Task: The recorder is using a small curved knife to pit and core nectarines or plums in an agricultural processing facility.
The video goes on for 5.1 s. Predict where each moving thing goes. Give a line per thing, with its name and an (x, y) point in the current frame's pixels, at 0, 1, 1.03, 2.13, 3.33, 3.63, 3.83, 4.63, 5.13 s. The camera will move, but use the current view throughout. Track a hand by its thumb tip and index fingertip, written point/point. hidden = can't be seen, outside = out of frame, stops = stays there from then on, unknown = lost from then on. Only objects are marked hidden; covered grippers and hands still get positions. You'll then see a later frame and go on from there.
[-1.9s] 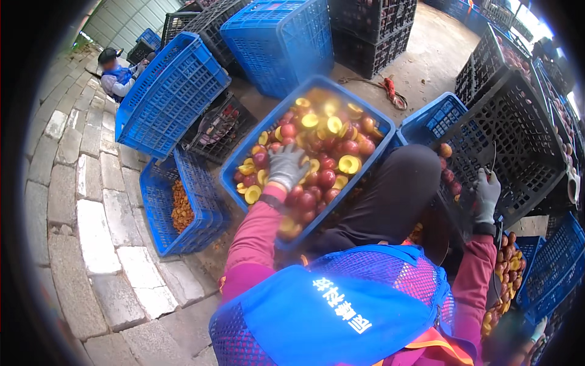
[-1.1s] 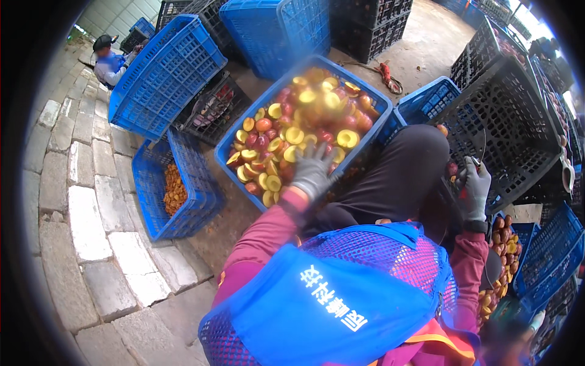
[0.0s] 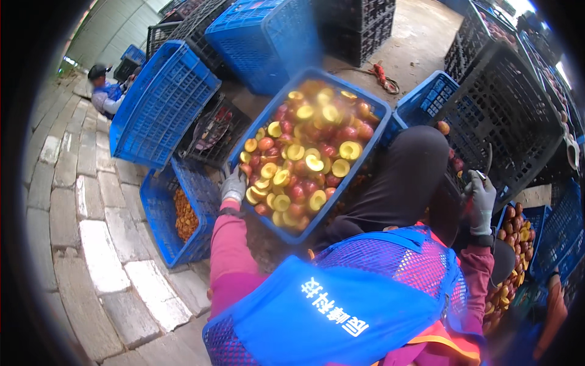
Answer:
curved knife with red handle: (485, 170) (482, 194) (483, 192) (499, 201) (497, 198) (510, 199) (496, 193) (472, 187) (486, 195)
dark red plum: hidden (460, 164) (460, 164) (460, 164) (491, 180) (484, 191) (478, 197) (462, 194) (488, 178)
left hand: (243, 175)/(236, 166) (384, 116)/(377, 99) (381, 120)/(376, 101) (468, 114)/(460, 104) (489, 191)/(494, 170) (480, 205)/(488, 180) (474, 214)/(484, 189) (452, 203)/(465, 173) (486, 186)/(491, 169)
right hand: (475, 172)/(470, 172) (474, 188)/(469, 190) (475, 189)/(470, 191) (499, 201)/(494, 192) (492, 215)/(495, 206) (504, 216)/(503, 199) (491, 210)/(495, 196) (469, 201)/(474, 201) (480, 208)/(485, 205)

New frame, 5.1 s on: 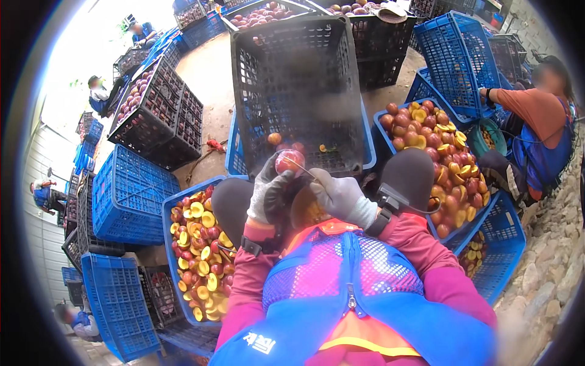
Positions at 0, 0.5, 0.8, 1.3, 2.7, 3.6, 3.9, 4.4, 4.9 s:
curved knife with red handle: (307, 172) (308, 180) (305, 184) (306, 192) (287, 190) (336, 137) (310, 110) (350, 128) (346, 116)
dark red plum: (290, 164) (294, 166) (294, 173) (287, 177) (290, 184) (280, 173) (292, 134) hidden hidden
left hand: (291, 172)/(290, 152) (283, 167)/(290, 159) (277, 166)/(288, 165) (262, 170)/(291, 181) (302, 198)/(305, 187) (267, 170)/(279, 166) (272, 127)/(281, 123) (183, 181)/(174, 177) (306, 144)/(300, 139)
right hand: (312, 187)/(315, 178) (310, 194)/(320, 190) (307, 197)/(317, 191) (316, 199)/(317, 175) (284, 196)/(296, 182) (322, 132)/(322, 147) (303, 118)/(299, 129) (347, 130)/(339, 138) (352, 128)/(344, 125)

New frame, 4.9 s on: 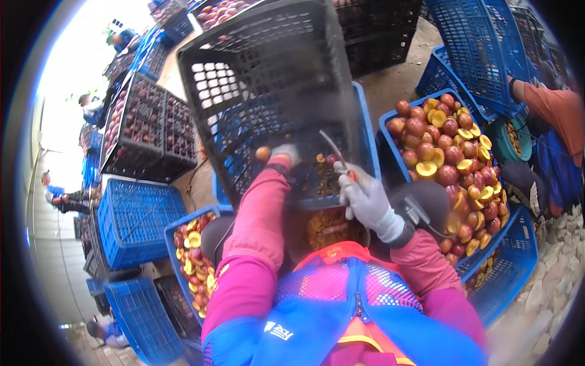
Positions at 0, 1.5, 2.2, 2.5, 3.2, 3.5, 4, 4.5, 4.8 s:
curved knife with red handle: (339, 156) (303, 213) (269, 246) (275, 247) (281, 241) (289, 244) (308, 219) (289, 240) (277, 242)
red plum: hidden (297, 233) (250, 222) (263, 232) (265, 222) (267, 234) (296, 241) (293, 247) (288, 249)
left hand: (304, 156)/(299, 148) (294, 243)/(306, 225) (221, 230)/(249, 216) (238, 243)/(257, 224) (255, 226)/(259, 216) (249, 242)/(263, 230) (278, 236)/(282, 228) (286, 252)/(299, 245) (305, 277)/(305, 260)
right hand: (346, 178)/(338, 166) (310, 232)/(312, 216) (284, 265)/(280, 246) (284, 261)/(287, 252) (289, 254)/(297, 247) (299, 256)/(296, 236) (285, 241)/(289, 229) (276, 260)/(298, 251) (275, 263)/(286, 252)

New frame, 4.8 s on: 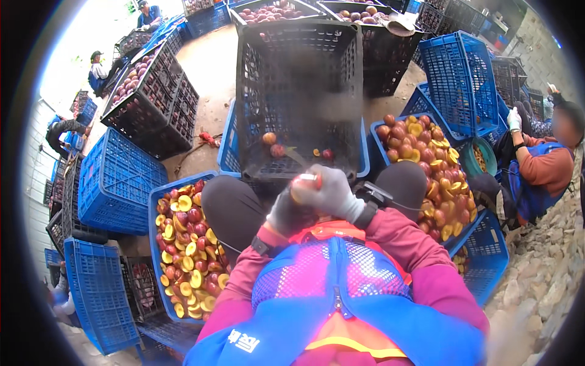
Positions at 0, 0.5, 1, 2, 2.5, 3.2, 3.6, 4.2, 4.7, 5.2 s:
curved knife with red handle: (303, 167) (326, 156) (347, 126) (349, 113) (312, 132) (333, 152) (301, 162) (305, 180) (301, 185) (351, 149)
red plum: (303, 187) (231, 178) hidden hidden hidden hidden hidden hidden hidden hidden
red plum: (278, 150) (278, 150) (278, 150) (310, 114) (304, 153) (268, 135) (279, 151) (292, 164) (287, 166) (302, 167)
left hand: (318, 211)/(320, 192) (228, 173)/(241, 170) (235, 140)/(225, 129) (306, 117)/(309, 106) (295, 157)/(308, 142) (281, 150)/(277, 127) (262, 153)/(279, 140) (289, 163)/(291, 153) (272, 161)/(278, 157) (290, 159)/(297, 160)
right hand: (299, 184)/(307, 181) (321, 145)/(311, 156) (340, 117)/(335, 127) (355, 117)/(346, 108) (320, 153)/(317, 138) (338, 172)/(339, 156) (306, 184)/(305, 167) (306, 189)/(312, 183) (299, 191)/(305, 180) (331, 157)/(325, 149)

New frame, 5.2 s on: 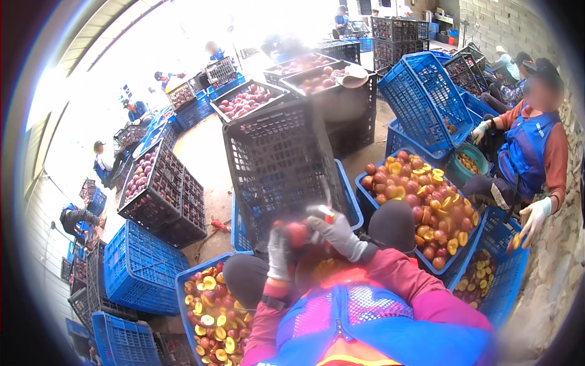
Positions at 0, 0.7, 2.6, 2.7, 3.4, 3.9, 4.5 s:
curved knife with red handle: (328, 210) (293, 244) (319, 180) (318, 180) (293, 202) (305, 215) (316, 209)
red plum: (296, 234) (300, 249) hidden hidden hidden hidden hidden
orange-red plum: (278, 225) (278, 225) (284, 199) (283, 194) (291, 220) (292, 228) (294, 234)
left hand: (284, 230)/(292, 230) (311, 265)/(309, 250) (283, 202)/(283, 199) (281, 194)/(284, 193) (278, 217)/(292, 213) (283, 231)/(299, 223) (286, 234)/(295, 226)
right hand: (312, 221)/(309, 216) (294, 250)/(305, 243) (317, 184)/(316, 187) (318, 185)/(317, 188) (303, 216)/(298, 206) (296, 228)/(300, 221) (307, 222)/(305, 221)

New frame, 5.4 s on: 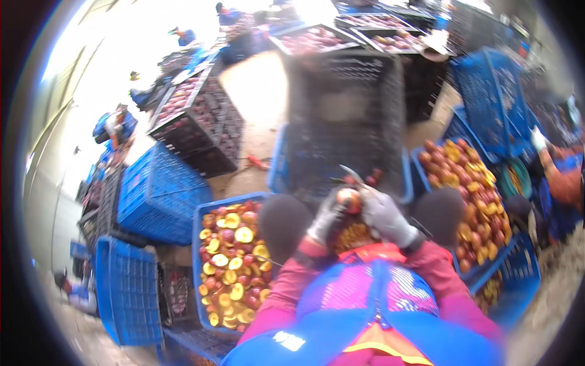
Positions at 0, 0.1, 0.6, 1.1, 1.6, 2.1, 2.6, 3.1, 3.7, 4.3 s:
curved knife with red handle: (356, 178) (355, 180) (353, 187) (354, 177) (341, 201) (339, 208) (344, 209) (347, 213) (351, 217) (354, 188)
orange-red plum: (348, 200) (349, 202) (345, 203) (301, 181) (322, 191) (323, 191) (334, 196) (343, 204) (317, 196) (346, 205)
left hand: (345, 198)/(354, 189) (345, 199)/(357, 191) (353, 205)/(354, 192) (302, 187)/(298, 166) (321, 199)/(323, 183) (316, 188)/(334, 186) (323, 191)/(329, 190) (328, 193)/(348, 202) (300, 188)/(324, 192) (332, 197)/(340, 196)
right hand: (363, 193)/(355, 192) (365, 193)/(354, 199) (358, 201)/(356, 196) (362, 201)/(356, 193) (344, 217)/(345, 205) (342, 217)/(349, 216) (347, 220)/(351, 213) (354, 224)/(359, 198) (355, 227)/(360, 202) (336, 205)/(342, 202)

